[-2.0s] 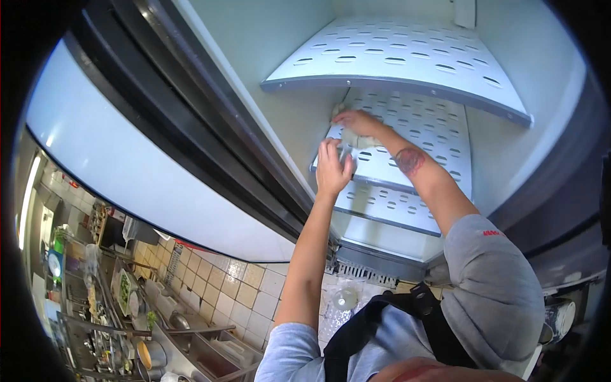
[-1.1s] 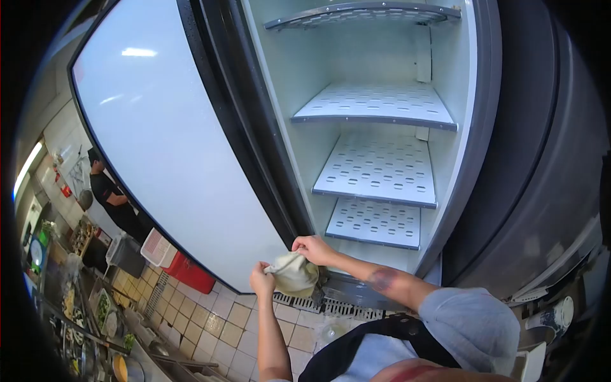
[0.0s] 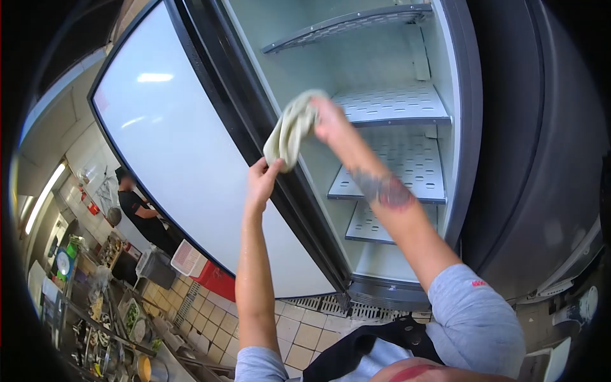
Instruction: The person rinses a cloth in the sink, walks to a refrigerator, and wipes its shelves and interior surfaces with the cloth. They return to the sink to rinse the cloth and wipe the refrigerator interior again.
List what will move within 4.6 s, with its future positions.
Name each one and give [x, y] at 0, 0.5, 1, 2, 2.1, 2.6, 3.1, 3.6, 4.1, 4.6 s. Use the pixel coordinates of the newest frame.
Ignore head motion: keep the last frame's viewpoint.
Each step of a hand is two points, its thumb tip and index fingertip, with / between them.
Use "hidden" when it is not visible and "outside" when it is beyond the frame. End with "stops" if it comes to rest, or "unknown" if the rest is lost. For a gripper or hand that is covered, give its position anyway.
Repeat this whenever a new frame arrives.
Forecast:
pale yellow cleaning cloth: [291, 130] [343, 39] [380, 37] [374, 37] [382, 32] [320, 64] [316, 106] [330, 77] [317, 68] [428, 46]
left hand: [280, 162]/[279, 159] [283, 191]/[284, 188] [334, 114]/[330, 104] [330, 118]/[332, 109] [329, 117]/[331, 109] [331, 119]/[327, 118] [337, 132]/[326, 118] [329, 124]/[324, 121] [329, 125]/[323, 123] [327, 127]/[321, 125]
right hand: [309, 99]/[304, 96] [352, 29]/[340, 20] [399, 25]/[386, 18] [365, 25]/[363, 30] [366, 24]/[365, 29] [322, 52]/[326, 60] [289, 93]/[295, 98] [343, 52]/[343, 55] [308, 56]/[314, 60] [426, 56]/[426, 51]

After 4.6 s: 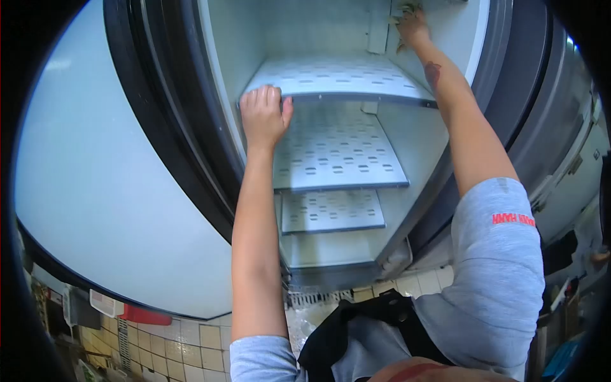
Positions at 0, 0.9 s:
pale yellow cleaning cloth: [405, 21] [386, 55]
right hand: [399, 29]/[398, 25] [392, 58]/[388, 56]

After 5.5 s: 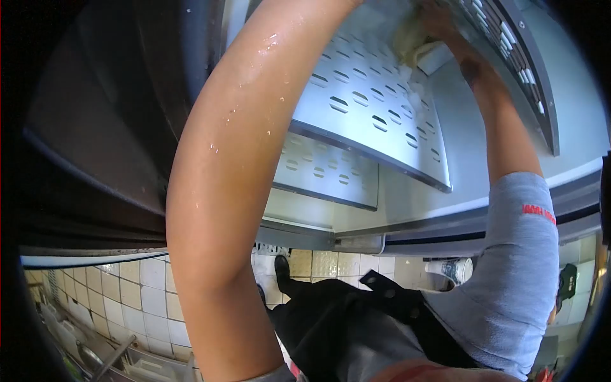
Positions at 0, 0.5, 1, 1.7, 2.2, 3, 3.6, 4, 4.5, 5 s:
pale yellow cleaning cloth: hidden hidden [422, 49] [396, 65] [387, 160] [409, 98] [392, 197] [419, 113] [365, 60] [316, 115]

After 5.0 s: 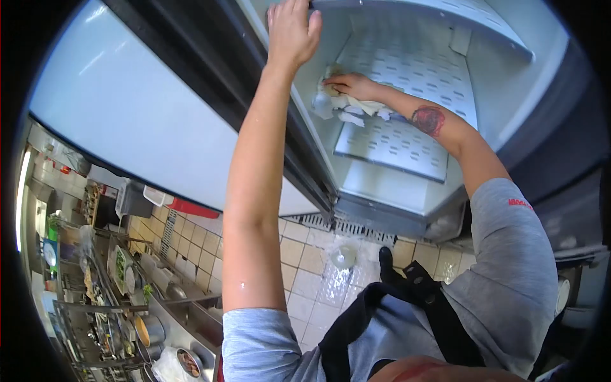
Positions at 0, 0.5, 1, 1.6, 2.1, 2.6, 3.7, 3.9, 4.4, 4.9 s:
pale yellow cleaning cloth: [351, 98] [312, 220] [348, 200] [436, 141] [421, 90] [341, 143] [376, 88] [370, 79] [339, 155] [421, 145]
left hand: [313, 12]/outside [289, 251]/[287, 244] [346, 247]/[334, 234] [403, 148]/[398, 146] [383, 152]/[372, 138] [373, 161]/[356, 150] [368, 145]/[354, 133] [368, 144]/[351, 130] [359, 208]/[345, 200] [323, 312]/[319, 308]
right hand: [335, 87]/[326, 83] [311, 192]/[309, 190] [371, 163]/[364, 163] [424, 134]/[445, 130] [417, 90]/[419, 88] [342, 141]/[340, 136] [378, 77]/[373, 69] [372, 83]/[365, 77] [341, 155]/[337, 148] [422, 145]/[425, 137]

